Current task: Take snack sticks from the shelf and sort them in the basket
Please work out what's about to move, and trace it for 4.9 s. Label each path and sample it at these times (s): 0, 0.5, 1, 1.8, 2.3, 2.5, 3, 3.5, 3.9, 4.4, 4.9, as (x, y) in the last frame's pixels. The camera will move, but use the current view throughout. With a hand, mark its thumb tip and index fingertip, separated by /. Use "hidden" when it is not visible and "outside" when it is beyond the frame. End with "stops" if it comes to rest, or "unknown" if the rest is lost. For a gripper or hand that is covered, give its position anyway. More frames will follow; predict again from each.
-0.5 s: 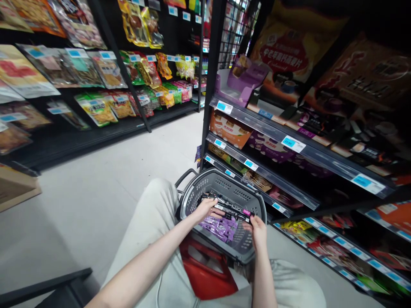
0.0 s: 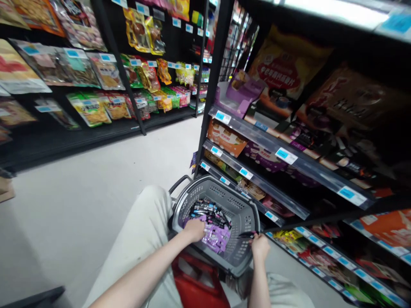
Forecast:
single black snack stick: (248, 234) (278, 178) hidden hidden hidden hidden hidden hidden hidden hidden hidden
bunch of black snack sticks with pink ends: hidden hidden hidden (233, 218) (230, 226) (229, 227) (228, 228) (227, 229) (225, 229) (222, 229) (225, 235)
left hand: (204, 234)/(202, 231) (201, 235)/(203, 231) (201, 233)/(205, 229) (217, 222)/(220, 206) (217, 223)/(218, 212) (216, 224)/(216, 215) (214, 218)/(213, 218) (216, 218)/(214, 217) (216, 227)/(216, 216) (216, 223)/(215, 219) (213, 230)/(216, 225)
right hand: (254, 235)/(252, 239) (276, 186)/(275, 187) (301, 142)/(305, 134) (232, 223)/(235, 214) (248, 238)/(253, 224) (247, 241)/(249, 229) (249, 234)/(247, 235) (242, 239)/(243, 234) (236, 238)/(237, 236) (235, 231)/(235, 235) (238, 235)/(242, 230)

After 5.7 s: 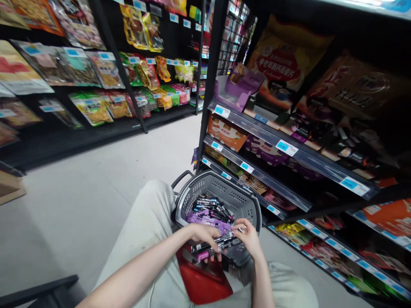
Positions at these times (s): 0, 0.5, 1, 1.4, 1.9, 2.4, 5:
bunch of black snack sticks with pink ends: (217, 245) (220, 236) (219, 212) (217, 209) (226, 210) (228, 223) hidden
left hand: (217, 252)/(225, 253) (225, 241)/(229, 243) (223, 217)/(223, 217) (220, 207)/(218, 206) (213, 199)/(214, 198) (217, 227)/(217, 222) (208, 224)/(210, 222)
right hand: (235, 230)/(237, 223) (233, 221)/(233, 220) (220, 225)/(222, 219) (219, 223)/(219, 224) (237, 218)/(238, 217) (240, 223)/(238, 221) (305, 134)/(306, 128)

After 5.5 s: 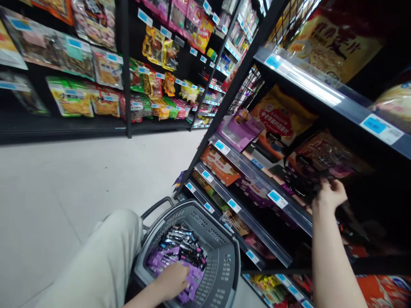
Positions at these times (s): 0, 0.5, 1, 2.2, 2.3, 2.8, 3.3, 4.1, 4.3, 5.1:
bunch of black snack sticks with pink ends: hidden (220, 289) (214, 281) (203, 278) (203, 276) (205, 279) (207, 282) (209, 289) (203, 300) outside
left hand: (188, 281)/(189, 278) (201, 278)/(207, 263) (200, 282)/(201, 263) (193, 269)/(195, 260) (193, 267)/(195, 258) (196, 269)/(195, 263) (195, 267)/(195, 267) (193, 288)/(197, 274) outside/(195, 303) outside
right hand: (323, 180)/(326, 179) (218, 292)/(218, 279) (235, 300)/(240, 277) (218, 292)/(217, 285) (217, 292)/(217, 281) (221, 287)/(220, 273) (227, 286)/(222, 284) (232, 292)/(229, 284) (224, 293)/(223, 285) (214, 284)/(208, 287)

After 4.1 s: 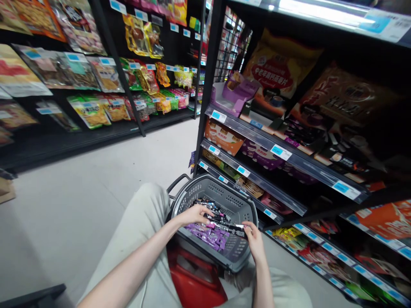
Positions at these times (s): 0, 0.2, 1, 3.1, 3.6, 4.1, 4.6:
bunch of black snack sticks with pink ends: (225, 226) (221, 232) (211, 244) hidden hidden hidden hidden
bunch of black snack sticks with pink ends: hidden hidden hidden hidden hidden (264, 187) (228, 222)
left hand: (211, 224)/(215, 218) (211, 239)/(215, 234) (218, 248)/(212, 246) (208, 220)/(211, 223) (207, 220)/(210, 222) (209, 197)/(220, 214) (215, 227)/(218, 215)
right hand: (244, 226)/(242, 224) (237, 228)/(238, 224) (229, 223)/(225, 226) (309, 133)/(306, 136) (314, 126)/(315, 126) (280, 188)/(281, 186) (243, 228)/(245, 219)

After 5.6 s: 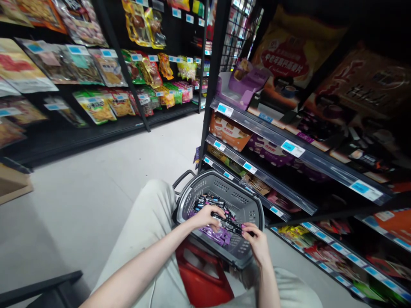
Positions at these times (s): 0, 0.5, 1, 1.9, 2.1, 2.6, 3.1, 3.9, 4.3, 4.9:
bunch of black snack sticks with pink ends: (231, 225) (231, 229) (229, 222) (229, 230) (230, 234) (229, 219) (218, 215) (209, 219) (209, 221) (225, 215)
left hand: (222, 226)/(226, 219) (221, 223)/(222, 221) (224, 220)/(222, 217) (218, 224)/(223, 222) (216, 234)/(226, 228) (219, 212)/(216, 205) (214, 200)/(212, 193) (211, 200)/(215, 196) (215, 204)/(217, 202) (221, 214)/(224, 215)
right hand: (243, 232)/(243, 231) (245, 234)/(242, 232) (235, 228)/(244, 237) (241, 233)/(244, 227) (243, 236)/(246, 231) (240, 226)/(245, 224) (219, 230)/(225, 230) (206, 235)/(205, 227) (212, 228)/(213, 222) (225, 221)/(224, 219)

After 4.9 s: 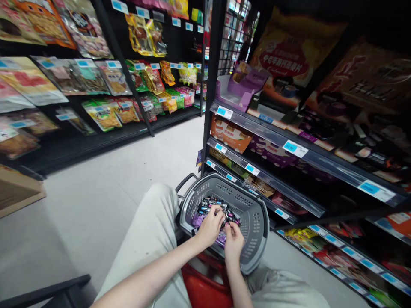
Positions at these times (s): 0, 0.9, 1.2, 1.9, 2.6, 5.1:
bunch of black snack sticks with pink ends: (227, 219) (217, 251) (221, 253) (220, 216) (225, 213) hidden
left hand: (223, 218)/(226, 218) (231, 235)/(230, 229) (229, 249)/(230, 243) (222, 215)/(221, 203) (210, 197)/(211, 198) unknown
right hand: (228, 225)/(226, 223) (234, 222)/(233, 223) (235, 222)/(235, 224) (223, 235)/(219, 233) (236, 227)/(232, 226) (318, 151)/(317, 148)

